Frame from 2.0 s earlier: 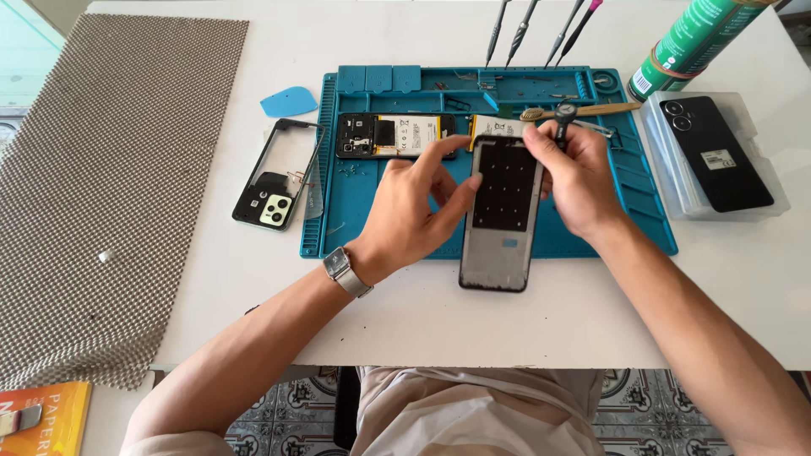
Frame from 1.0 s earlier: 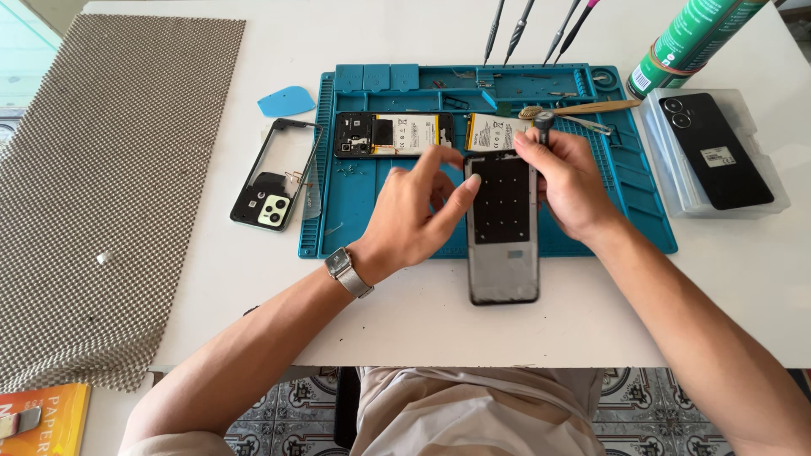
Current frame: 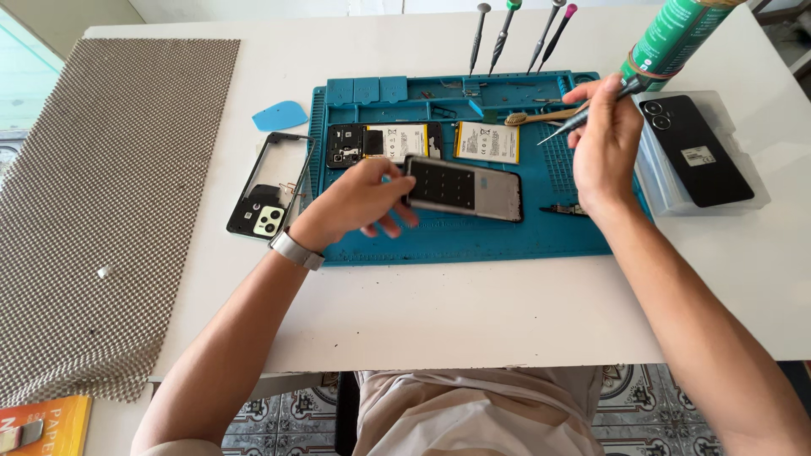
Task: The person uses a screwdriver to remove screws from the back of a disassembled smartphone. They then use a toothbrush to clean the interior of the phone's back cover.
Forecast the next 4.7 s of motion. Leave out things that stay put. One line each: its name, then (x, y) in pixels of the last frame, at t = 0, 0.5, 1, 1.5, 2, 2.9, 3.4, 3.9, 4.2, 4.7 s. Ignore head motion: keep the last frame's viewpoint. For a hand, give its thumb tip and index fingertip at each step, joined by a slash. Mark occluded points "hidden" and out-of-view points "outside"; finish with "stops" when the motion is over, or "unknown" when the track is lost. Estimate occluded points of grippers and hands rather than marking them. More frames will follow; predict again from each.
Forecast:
black and silver phone frame: (464, 189) (463, 204) (457, 204) (454, 205) (453, 203) (455, 204) stops
gray metal precision screwdriver: (585, 114) (494, 164) (455, 187) (446, 195) (448, 193) (441, 192) (438, 198) (455, 196) (490, 185) (540, 168)
left hand: (409, 180)/(404, 191) (437, 220)/(393, 215) (505, 298)/(452, 209) (502, 293)/(447, 211) (504, 294)/(448, 221) (503, 293)/(443, 221) (503, 293)/(438, 240) (502, 292)/(442, 218) (501, 289)/(450, 218) (502, 290)/(453, 218)
right hand: (614, 78)/(573, 108) (486, 153)/(474, 150) (445, 194)/(435, 177) (436, 200)/(424, 190) (436, 197)/(425, 188) (429, 199)/(420, 184) (428, 203)/(423, 184) (442, 198)/(439, 186) (474, 188)/(474, 178) (524, 178)/(524, 172)

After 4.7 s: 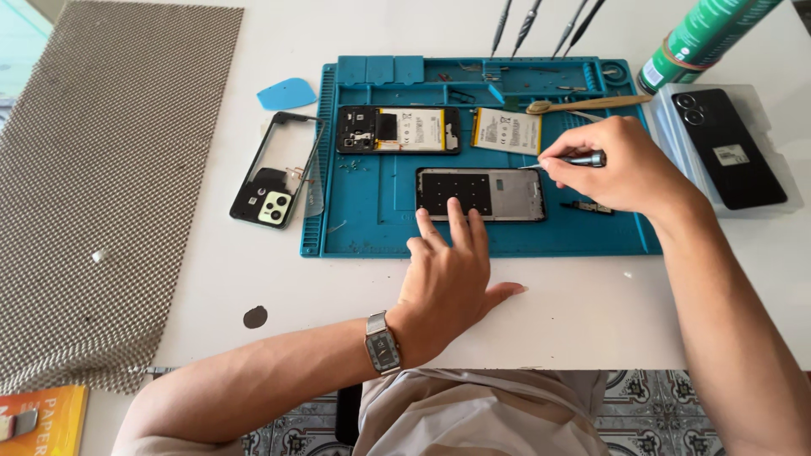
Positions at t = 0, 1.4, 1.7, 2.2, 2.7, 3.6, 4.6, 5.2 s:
gray metal precision screwdriver: (565, 161) (589, 154) (587, 160) (583, 160) (583, 160) (567, 164) (558, 159) (529, 165)
left hand: (519, 288)/(470, 210) (524, 288)/(494, 208) stops
right hand: (548, 171)/(547, 164) (568, 148)/(547, 156) (566, 153)/(545, 165) (560, 153)/(543, 167) (560, 152)/(541, 168) (548, 150)/(531, 171) (547, 146)/(532, 176) (516, 153)/(503, 180)

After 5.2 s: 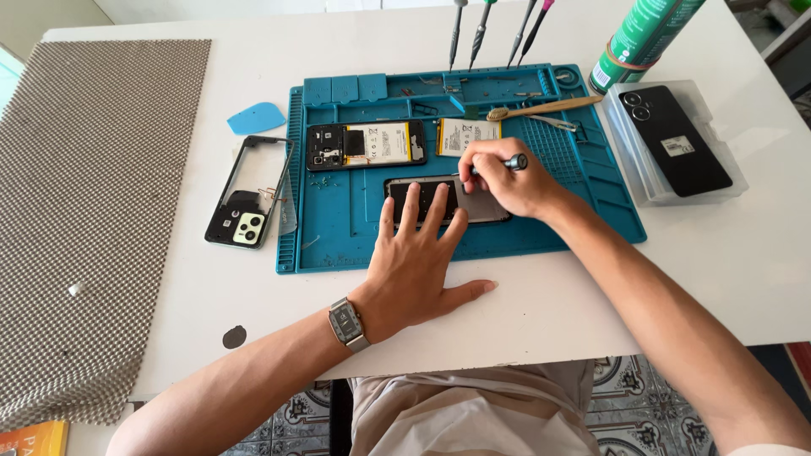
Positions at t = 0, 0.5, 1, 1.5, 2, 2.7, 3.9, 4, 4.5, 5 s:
gray metal precision screwdriver: (492, 167) (469, 165) (455, 168) (433, 169) (431, 173) (433, 170) (488, 158) (497, 158) (536, 148) (541, 150)
right hand: (479, 157)/(469, 183) (450, 155)/(446, 181) (438, 157)/(437, 181) (413, 161)/(410, 184) (409, 166)/(407, 191) (413, 164)/(410, 187) (470, 148)/(471, 177) (481, 148)/(479, 179) (517, 141)/(516, 171) (520, 143)/(520, 174)

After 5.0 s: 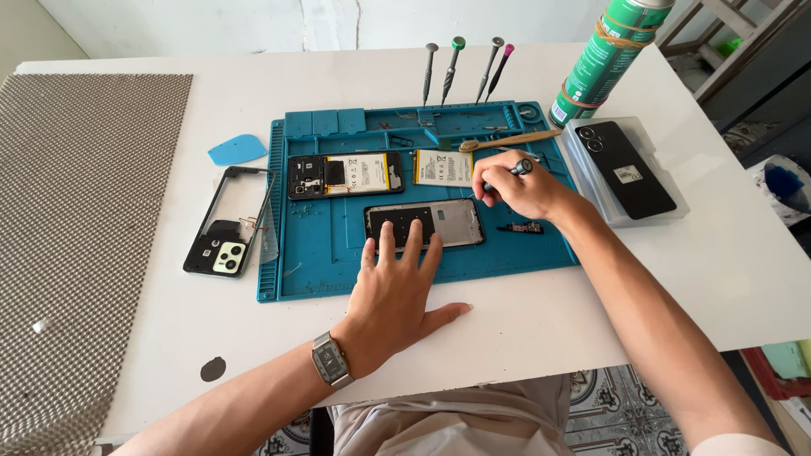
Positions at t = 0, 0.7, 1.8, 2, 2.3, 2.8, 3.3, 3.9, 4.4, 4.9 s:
gray metal precision screwdriver: (503, 179) (425, 187) (396, 191) (397, 194) (417, 187) (476, 181) (508, 182) (515, 182) (507, 186) (509, 192)
left hand: (468, 309)/(433, 237) (463, 307)/(428, 234) (464, 305)/(426, 233) (464, 307)/(426, 233) (464, 306)/(427, 234) (464, 307)/(429, 234) (467, 305)/(432, 235) (461, 298)/(428, 234) (420, 254)/(381, 183) (432, 253)/(383, 182)
right hand: (484, 172)/(485, 201) (410, 179)/(411, 204) (378, 187)/(379, 210) (379, 187)/(383, 210) (398, 181)/(402, 205) (461, 174)/(461, 199) (492, 174)/(489, 200) (495, 167)/(483, 184) (487, 194)/(477, 172) (484, 198)/(482, 192)

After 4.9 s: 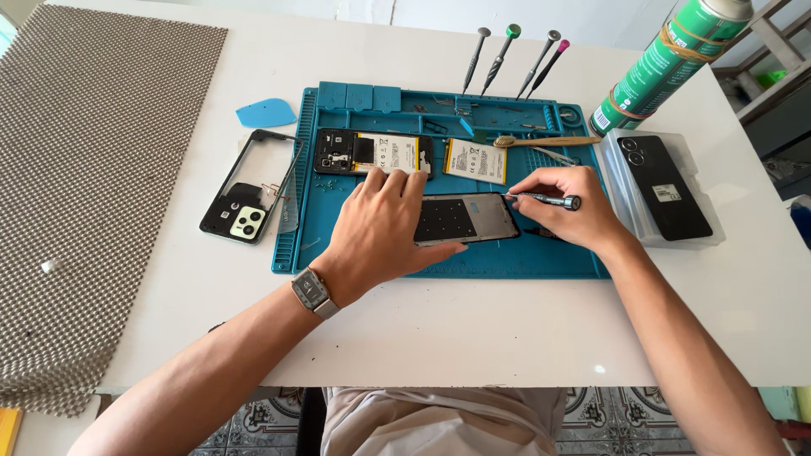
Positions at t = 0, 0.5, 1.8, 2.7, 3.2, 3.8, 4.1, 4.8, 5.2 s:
black and silver phone frame: (459, 219) (458, 219) (445, 219) (445, 220) (446, 221) (447, 220) (446, 221) (430, 224) (436, 222)
gray metal precision screwdriver: (544, 199) (542, 199) (532, 198) (535, 192) (535, 195) (535, 197) (529, 199) (500, 210) (471, 212)
left hand: (458, 251)/(417, 170) (460, 254)/(407, 205) (441, 248)/(432, 230) (437, 244)/(432, 228) (443, 247)/(433, 233) (445, 248)/(436, 229) (444, 252)/(434, 228) (416, 276)/(434, 225) (413, 271)/(430, 231)
right hand: (517, 202)/(514, 194) (514, 199)/(512, 194) (506, 175)/(514, 207) (507, 172)/(513, 203) (508, 178)/(517, 213) (510, 185)/(519, 223) (507, 181)/(510, 217) (477, 190)/(478, 227) (448, 193)/(451, 231)

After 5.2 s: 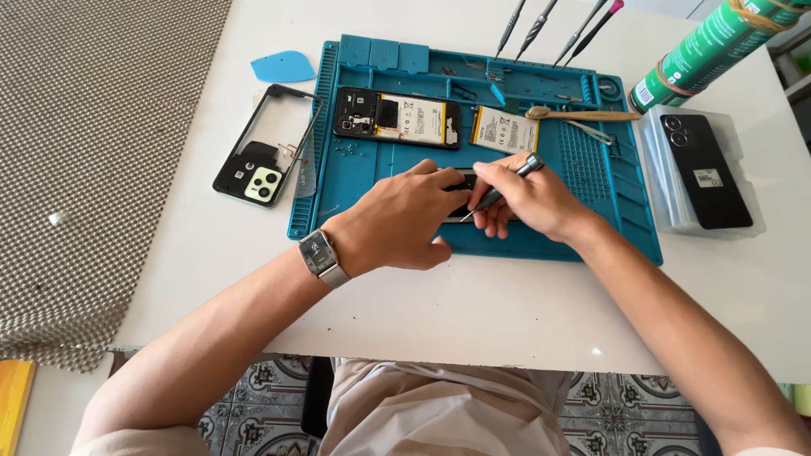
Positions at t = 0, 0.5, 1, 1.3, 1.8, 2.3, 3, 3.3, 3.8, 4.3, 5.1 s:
black and silver phone frame: (465, 196) (469, 196) (464, 198) (457, 197) (476, 207) (462, 201) (484, 202) stops
gray metal precision screwdriver: (503, 189) (511, 188) (503, 195) (495, 196) (467, 197) (485, 191) (525, 184) (468, 195) (468, 203) (471, 200) (463, 204)
left hand: (437, 246)/(457, 206) (438, 244)/(466, 199) (438, 245)/(461, 205) (423, 220)/(459, 201) (432, 195)/(439, 184) (423, 201)/(438, 177) (443, 242)/(451, 184) (436, 250)/(445, 182) (413, 240)/(443, 147) (412, 233)/(435, 166) (421, 211)/(439, 172)
right hand: (481, 166)/(479, 207) (487, 169)/(487, 208) (481, 173)/(477, 213) (468, 178)/(466, 215) (438, 191)/(432, 214) (456, 180)/(459, 212) (496, 180)/(500, 212) (443, 184)/(438, 213) (438, 196)/(435, 215) (439, 199)/(435, 208) (435, 198)/(428, 215)

